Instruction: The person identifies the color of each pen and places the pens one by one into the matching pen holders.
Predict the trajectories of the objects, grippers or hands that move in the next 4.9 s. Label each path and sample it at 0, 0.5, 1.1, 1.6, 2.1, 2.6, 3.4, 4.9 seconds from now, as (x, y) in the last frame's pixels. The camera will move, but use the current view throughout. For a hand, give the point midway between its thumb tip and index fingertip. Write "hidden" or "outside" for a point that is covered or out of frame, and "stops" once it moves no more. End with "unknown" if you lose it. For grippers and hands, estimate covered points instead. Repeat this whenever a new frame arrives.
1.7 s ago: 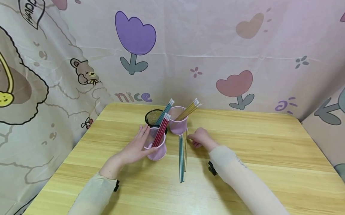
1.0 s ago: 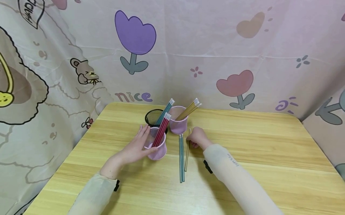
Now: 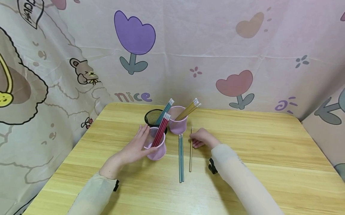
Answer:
yellow pencil: (191, 149) (194, 148) (198, 139) (208, 119) (211, 108) (210, 103) (197, 109) (188, 116)
right hand: (187, 141) (189, 140) (196, 131) (207, 117) (214, 106) (213, 100) (198, 106) (185, 138)

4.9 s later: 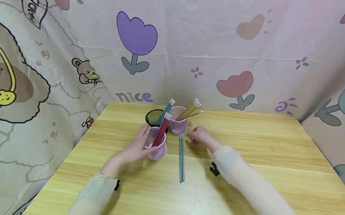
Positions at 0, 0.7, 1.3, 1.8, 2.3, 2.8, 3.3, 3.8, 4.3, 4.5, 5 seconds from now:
teal pencil: (183, 158) (184, 158) (195, 155) (194, 153) (194, 153) (208, 142) (214, 124) (213, 99) (197, 91) (188, 95) (178, 102)
right hand: (186, 138) (182, 147) (189, 145) (190, 143) (192, 142) (208, 132) (219, 116) (219, 93) (204, 85) (195, 89) (183, 96)

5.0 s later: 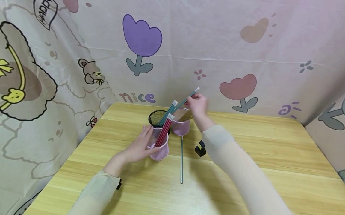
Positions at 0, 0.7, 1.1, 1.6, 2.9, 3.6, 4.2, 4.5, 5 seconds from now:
teal pencil: (181, 103) (175, 110) (169, 114) hidden hidden hidden hidden hidden hidden
teal pencil: (182, 159) (182, 159) (182, 159) (182, 159) (182, 159) (182, 159) (184, 159) (189, 158) (193, 158)
right hand: (186, 97) (177, 105) (171, 109) (172, 112) (193, 142) (183, 145) (180, 149) (182, 149) (188, 145)

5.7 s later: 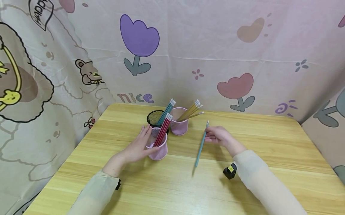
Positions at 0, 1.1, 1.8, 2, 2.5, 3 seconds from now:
teal pencil: (202, 144) (210, 102) (180, 102) (177, 105) (174, 109) (170, 113)
right hand: (202, 133) (217, 94) (184, 96) (181, 98) (175, 103) (171, 108)

